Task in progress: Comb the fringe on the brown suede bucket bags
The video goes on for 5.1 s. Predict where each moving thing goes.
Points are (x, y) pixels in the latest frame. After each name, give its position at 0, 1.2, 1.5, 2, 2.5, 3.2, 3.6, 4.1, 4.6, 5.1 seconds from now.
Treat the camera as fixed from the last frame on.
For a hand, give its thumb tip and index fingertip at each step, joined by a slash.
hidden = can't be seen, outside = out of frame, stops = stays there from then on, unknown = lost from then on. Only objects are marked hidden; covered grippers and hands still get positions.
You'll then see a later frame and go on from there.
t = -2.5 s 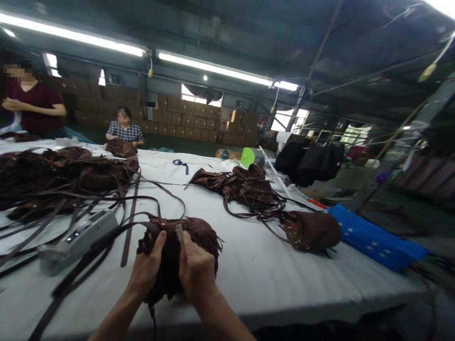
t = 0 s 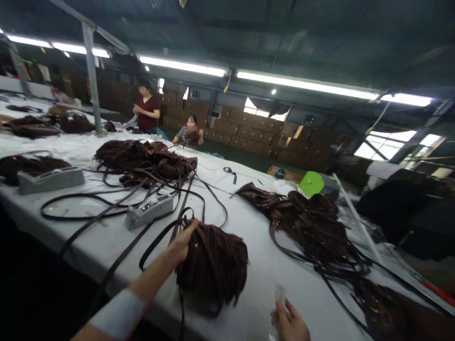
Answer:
brown suede fringed bucket bag: (212, 262) (201, 260) (205, 261) (203, 273) (209, 281) (205, 292) (207, 292) (204, 301) (202, 301) (200, 292)
small pale comb: (280, 301) (269, 296) (273, 298) (224, 274) (289, 307) (245, 291) (286, 324) (227, 295) (293, 325) (282, 315)
left hand: (201, 224)/(208, 233) (182, 246)/(185, 247) (185, 249)/(189, 249) (193, 257)/(196, 255) (188, 251)/(191, 251) (200, 266)/(200, 259) (188, 258)/(190, 254) (196, 276)/(195, 269) (187, 270)/(186, 265) (188, 268)/(185, 260)
right hand: (282, 301)/(282, 302) (284, 306)/(270, 297) (272, 309)/(270, 298) (234, 298)/(227, 274) (281, 310)/(288, 295) (264, 328)/(251, 289) (284, 331)/(289, 317) (238, 330)/(234, 296) outside/(296, 318) outside/(278, 309)

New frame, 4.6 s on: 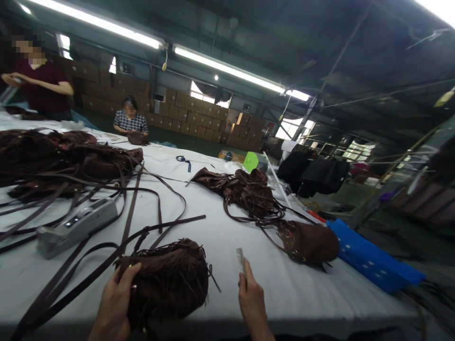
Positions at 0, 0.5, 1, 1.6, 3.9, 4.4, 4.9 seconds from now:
brown suede fringed bucket bag: (166, 282) (163, 275) (167, 274) (177, 272) hidden hidden hidden
brown suede fringed bucket bag: (309, 242) (309, 242) (309, 242) (309, 242) (309, 242) (309, 238) (275, 257)
small pale comb: (242, 262) (235, 260) (178, 268) (182, 258) (260, 265) (284, 242) (220, 238)
left hand: (144, 263)/(143, 259) (145, 261)/(141, 254) (146, 260)/(146, 255) (162, 269)/(160, 261) unknown
right hand: (244, 275)/(243, 257) (240, 276)/(233, 257) (195, 284)/(183, 262) (203, 275)/(192, 256) (258, 273)/(265, 266) (285, 252)/(283, 246) (225, 245)/(223, 248)

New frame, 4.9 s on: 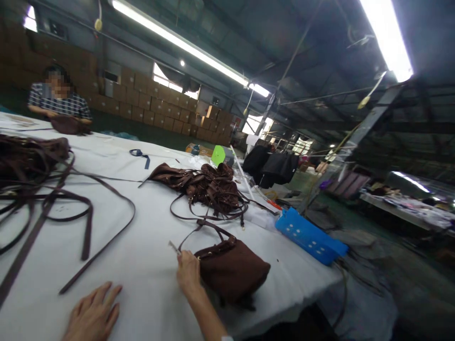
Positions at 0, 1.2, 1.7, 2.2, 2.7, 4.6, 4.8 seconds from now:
brown suede fringed bucket bag: (232, 271) outside outside (101, 337) hidden outside outside
small pale comb: (175, 249) (249, 285) (210, 295) (143, 313) outside hidden (144, 282)
left hand: (113, 307)/(119, 288) (160, 298)/(162, 279) (143, 302)/(146, 310) (106, 291)/(119, 287) unknown
right hand: (181, 257)/(179, 260) (226, 294)/(229, 288) unknown

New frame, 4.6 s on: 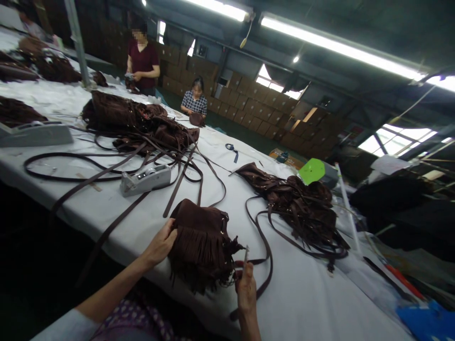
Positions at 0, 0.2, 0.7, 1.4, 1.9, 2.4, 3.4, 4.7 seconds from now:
brown suede fringed bucket bag: (201, 244) (202, 243) (191, 245) (188, 247) (190, 256) (191, 250) (181, 251) (185, 250)
small pale comb: hidden (244, 257) (202, 248) (193, 237) (233, 265) (213, 251) (210, 244) (203, 242)
left hand: (180, 225)/(183, 221) (182, 224)/(185, 223) (176, 221)/(180, 217) (185, 232)/(190, 233) (173, 233)/(181, 231) (185, 234)/(191, 233) (178, 243)/(184, 242) (181, 247)/(187, 244)

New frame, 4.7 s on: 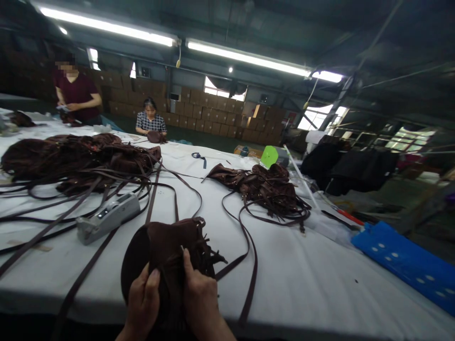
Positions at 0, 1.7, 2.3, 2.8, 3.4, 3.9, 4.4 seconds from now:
brown suede fringed bucket bag: (167, 268) (174, 259) (174, 252) (174, 255) (173, 253) (173, 252) (172, 257)
small pale comb: (183, 252) (203, 255) (188, 276) (197, 275) (171, 274) (199, 277) (218, 271)
left hand: (158, 266)/(166, 261) (163, 241)/(162, 240) (167, 243)/(171, 241) (169, 240)/(161, 262) (142, 256)/(145, 270) (172, 247)/(164, 259) (165, 261)/(161, 265)
right hand: (188, 279)/(184, 250) (207, 267)/(207, 250) (195, 270)/(190, 269) (214, 273)/(202, 268) (180, 272)/(175, 269) (210, 271)/(201, 270) (232, 276)/(222, 267)

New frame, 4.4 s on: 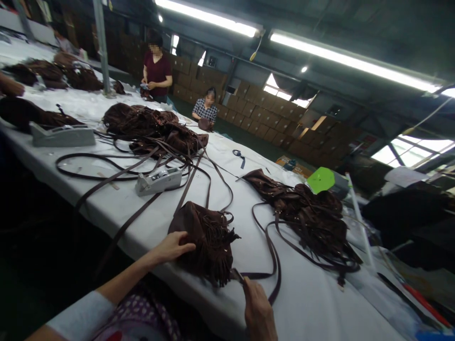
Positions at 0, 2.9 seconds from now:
brown suede fringed bucket bag: (202, 242) (188, 244)
small pale comb: (238, 277) (279, 279)
left hand: (195, 242)/(190, 243) (173, 221)/(173, 225)
right hand: (251, 290)/(243, 276) (283, 291)/(282, 271)

